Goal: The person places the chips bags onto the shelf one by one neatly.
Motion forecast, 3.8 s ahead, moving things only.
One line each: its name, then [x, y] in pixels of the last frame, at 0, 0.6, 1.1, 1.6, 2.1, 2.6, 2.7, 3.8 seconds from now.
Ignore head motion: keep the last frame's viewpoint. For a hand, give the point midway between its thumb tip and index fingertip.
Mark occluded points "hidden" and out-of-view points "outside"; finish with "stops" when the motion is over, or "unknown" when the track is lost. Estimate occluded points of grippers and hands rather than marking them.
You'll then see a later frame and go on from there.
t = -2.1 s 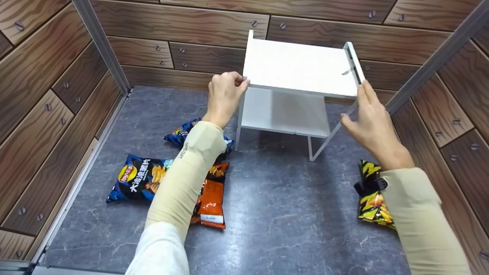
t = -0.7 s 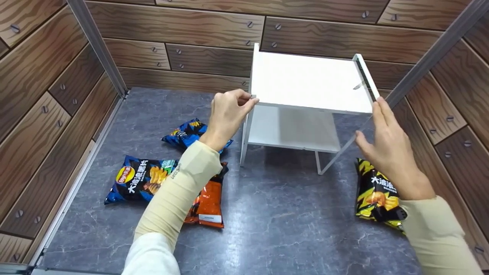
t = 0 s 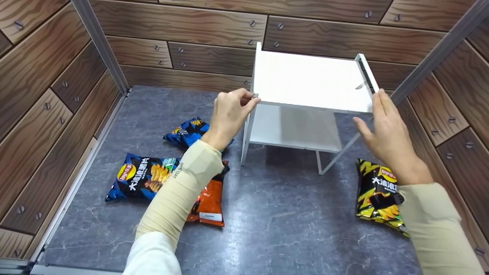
blue Lay's chips bag: [193, 134] [193, 134] [193, 134] [193, 134] [207, 131] [206, 129] [207, 128] [189, 111]
left hand: [264, 104] [255, 107] [223, 124] [226, 142] [227, 146] [219, 144] [218, 141] [189, 119]

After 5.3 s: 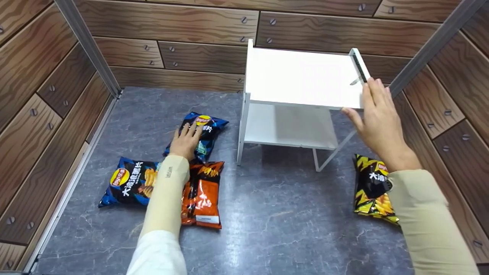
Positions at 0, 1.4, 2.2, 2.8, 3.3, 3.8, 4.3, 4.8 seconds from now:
blue Lay's chips bag: [196, 137] [197, 136] [199, 127] [200, 121] [199, 103] [201, 81] [208, 59] [228, 41]
left hand: [207, 144] [208, 141] [203, 130] [199, 123] [195, 107] [194, 86] [200, 65] [220, 49]

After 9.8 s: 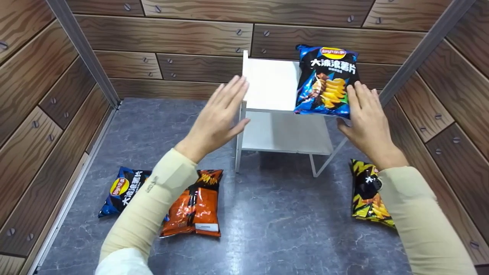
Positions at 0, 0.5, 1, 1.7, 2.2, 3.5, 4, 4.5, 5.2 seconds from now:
orange Lay's chips bag: [193, 203] [193, 203] [193, 203] [193, 203] [196, 201] [203, 178] [199, 175] [202, 172] [208, 175]
left hand: [256, 107] [225, 122] [213, 153] [219, 209] [220, 220] [200, 187] [195, 175] [196, 174] [220, 183]

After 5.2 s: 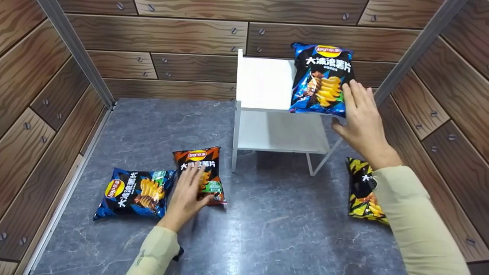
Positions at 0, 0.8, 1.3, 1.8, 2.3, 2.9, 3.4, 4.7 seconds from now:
orange Lay's chips bag: [199, 176] [200, 177] [199, 177] [198, 173] [196, 166] [194, 147] [193, 126] [241, 67]
left hand: [216, 183] [224, 195] [220, 188] [212, 177] [206, 171] [199, 154] [200, 135] [244, 79]

